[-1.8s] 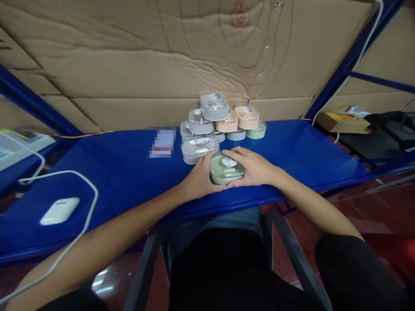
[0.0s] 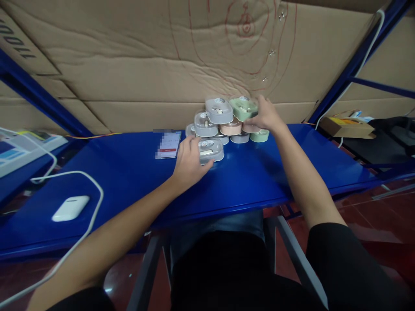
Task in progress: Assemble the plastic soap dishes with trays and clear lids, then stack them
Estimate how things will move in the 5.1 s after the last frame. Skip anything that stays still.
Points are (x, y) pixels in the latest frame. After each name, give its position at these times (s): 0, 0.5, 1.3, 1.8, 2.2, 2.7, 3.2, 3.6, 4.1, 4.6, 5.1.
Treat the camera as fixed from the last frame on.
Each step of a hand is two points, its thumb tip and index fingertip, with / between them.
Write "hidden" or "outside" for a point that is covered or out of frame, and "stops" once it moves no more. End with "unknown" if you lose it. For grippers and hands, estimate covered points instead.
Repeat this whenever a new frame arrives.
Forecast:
grey soap dish body: (210, 152) (210, 153) (223, 163) (220, 163) (219, 165) (250, 136) (253, 179) (241, 180) (241, 180) (239, 180) (235, 166)
clear lid of grey dish: (210, 147) (211, 148) (236, 144) (249, 153) (256, 155) (256, 155) (256, 155) (255, 154) (259, 145) (240, 175) (237, 161)
cream tray of grey dish: hidden hidden (223, 163) (220, 163) (222, 165) (216, 164) (213, 160) (213, 159) (212, 160) (213, 160) (208, 164)
left hand: (210, 160)/(203, 139) (209, 164)/(200, 139) (217, 177)/(213, 145) (214, 178)/(213, 148) (215, 180)/(214, 146) (211, 178)/(211, 149) (208, 174)/(207, 149) (209, 174)/(206, 148) (209, 174)/(206, 147) (209, 174)/(208, 148) (215, 179)/(212, 146)
right hand: (241, 125)/(250, 99) (238, 120)/(252, 98) (235, 166)/(226, 139) (248, 172)/(240, 145) (221, 182)/(214, 154) (249, 155)/(246, 124) (259, 196)/(247, 162) (253, 165)/(250, 146) (255, 164)/(253, 137) (245, 194)/(231, 161) (239, 187)/(229, 148)

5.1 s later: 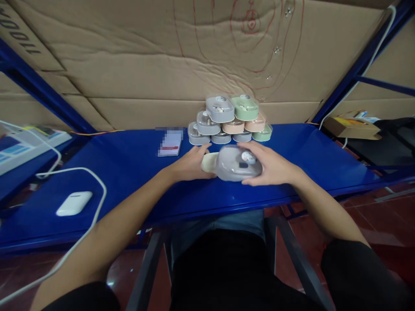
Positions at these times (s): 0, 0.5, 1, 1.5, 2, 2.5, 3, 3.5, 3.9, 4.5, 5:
grey soap dish body: (237, 165) (224, 162) (226, 166) (247, 100) (230, 90) (236, 93) (236, 93) (236, 93) (230, 92) (231, 159) (224, 164)
clear lid of grey dish: (239, 160) (224, 158) (226, 161) (250, 95) (230, 85) (236, 87) (236, 87) (236, 87) (231, 87) (232, 153) (225, 158)
left hand: (216, 178)/(215, 145) (220, 180)/(215, 143) (219, 182)/(219, 147) (217, 159)/(207, 126) (220, 165)/(218, 140) (219, 163)/(219, 145) (221, 170)/(220, 156) (221, 170)/(219, 157) (221, 170)/(219, 157) (204, 154)/(206, 136) (221, 178)/(218, 145)
right hand: (241, 186)/(232, 147) (227, 179)/(218, 146) (232, 184)/(221, 148) (239, 124)/(255, 85) (221, 96)/(237, 81) (264, 84)/(264, 84) (283, 130)/(284, 130) (269, 93)/(270, 86) (222, 90)/(235, 80) (238, 168)/(227, 147) (228, 177)/(221, 146)

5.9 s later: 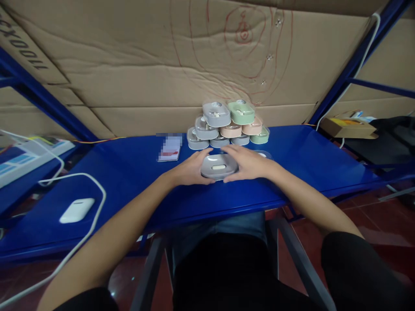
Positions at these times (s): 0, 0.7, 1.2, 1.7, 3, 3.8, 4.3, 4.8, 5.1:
grey soap dish body: (219, 167) (227, 184) (231, 186) (231, 186) (221, 164) (263, 161) (280, 132) (274, 132) (274, 132)
clear lid of grey dish: (263, 155) (263, 155) (256, 159) (233, 176) (222, 160) (264, 157) (280, 129) (274, 127) (274, 128)
cream tray of grey dish: (219, 168) (210, 163) (211, 163) (210, 162) hidden hidden hidden hidden hidden
left hand: (214, 183)/(214, 149) (205, 178)/(208, 150) (204, 177)/(205, 150) (205, 177)/(207, 151) (219, 182)/(214, 146) (219, 181)/(217, 150) stops
right hand: (224, 183)/(218, 151) (231, 201)/(219, 165) (255, 170)/(251, 148) (240, 194)/(230, 161) (223, 178)/(217, 147) (264, 175)/(263, 148) (271, 138)/(285, 130) (268, 140)/(279, 127) (269, 141)/(279, 126)

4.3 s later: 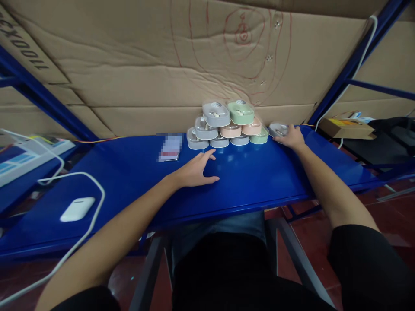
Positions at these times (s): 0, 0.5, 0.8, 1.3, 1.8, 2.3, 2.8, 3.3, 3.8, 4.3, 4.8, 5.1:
green soap dish body: (241, 114) (241, 114) (241, 114) (241, 114) (239, 112) (233, 158) (223, 169) (217, 168) (214, 169) (213, 164) (225, 141) (275, 153)
clear lid of green dish: (241, 108) (241, 108) (241, 108) (241, 108) (239, 107) (233, 149) (223, 165) (253, 161) (250, 170) stops
left hand: (218, 179)/(217, 151) (218, 178)/(217, 151) (218, 178)/(217, 152) (219, 179)/(218, 152) (219, 179)/(219, 153) (218, 172)/(215, 141) (220, 186)/(219, 148) (213, 183)/(214, 151) (209, 186)/(213, 155) (208, 182)/(211, 149) (207, 179)/(211, 152) (208, 181)/(210, 162)
right hand: (270, 138)/(284, 130) (268, 140)/(278, 127) (268, 142)/(278, 126) (250, 113)/(260, 100) (233, 118)/(245, 103) (244, 168)/(233, 140) (224, 186)/(219, 155) (255, 174)/(251, 149) (232, 178)/(226, 150) (214, 179)/(211, 154) (227, 158)/(228, 129) (277, 163)/(274, 141)

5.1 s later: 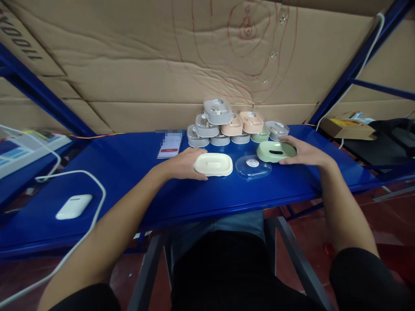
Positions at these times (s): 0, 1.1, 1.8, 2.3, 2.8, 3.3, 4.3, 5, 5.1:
green soap dish body: (276, 152) (238, 186) (239, 186) (238, 184) (236, 156) (220, 161) (228, 163) (287, 149) (286, 148)
clear lid of green dish: (253, 167) (251, 159) (238, 180) (238, 179) (237, 151) (221, 157) (228, 159) (288, 143) (287, 143)
cream tray of green dish: (213, 164) (214, 162) (213, 162) (214, 162) (217, 168) (223, 173) hidden hidden hidden
left hand: (208, 180)/(211, 160) (211, 178)/(209, 156) (210, 178)/(209, 155) (210, 178)/(210, 151) (217, 181)/(216, 149) (217, 180)/(213, 143) (220, 177)/(217, 157) (218, 174)/(216, 162) (218, 174)/(216, 162)
right hand: (277, 162)/(275, 140) (255, 170)/(250, 147) (246, 198)/(229, 166) (242, 203)/(230, 168) (236, 175)/(233, 139) (223, 178)/(215, 147) (234, 179)/(228, 153) (278, 153)/(298, 143) (275, 143)/(297, 131)

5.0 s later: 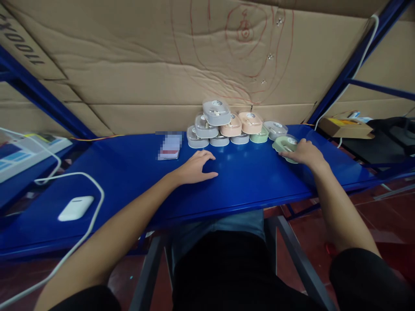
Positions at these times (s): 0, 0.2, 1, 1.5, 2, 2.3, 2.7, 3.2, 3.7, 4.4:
peach soap dish body: (250, 124) (250, 124) (255, 121) (225, 167) (222, 166) (209, 162) (212, 165) (218, 169) stops
clear lid of peach dish: (250, 117) (250, 117) (256, 116) (226, 161) (228, 157) (249, 150) (244, 155) (249, 155) stops
cream tray of peach dish: hidden hidden hidden hidden hidden (208, 162) (211, 165) (218, 170) stops
left hand: (218, 175)/(216, 163) (218, 174)/(216, 163) (218, 175)/(217, 163) (219, 176)/(217, 147) (219, 180)/(214, 146) (207, 175)/(206, 152) (206, 180)/(209, 154) (212, 186)/(215, 150) (209, 182)/(213, 148) (209, 183)/(212, 150)
right hand: (277, 153)/(297, 143) (274, 143)/(295, 131) (252, 126)/(260, 112) (240, 179)/(224, 154) (230, 173)/(225, 145) (250, 163)/(246, 138) (242, 171)/(236, 141) (222, 185)/(216, 159) (220, 184)/(216, 160) (218, 182)/(218, 162)

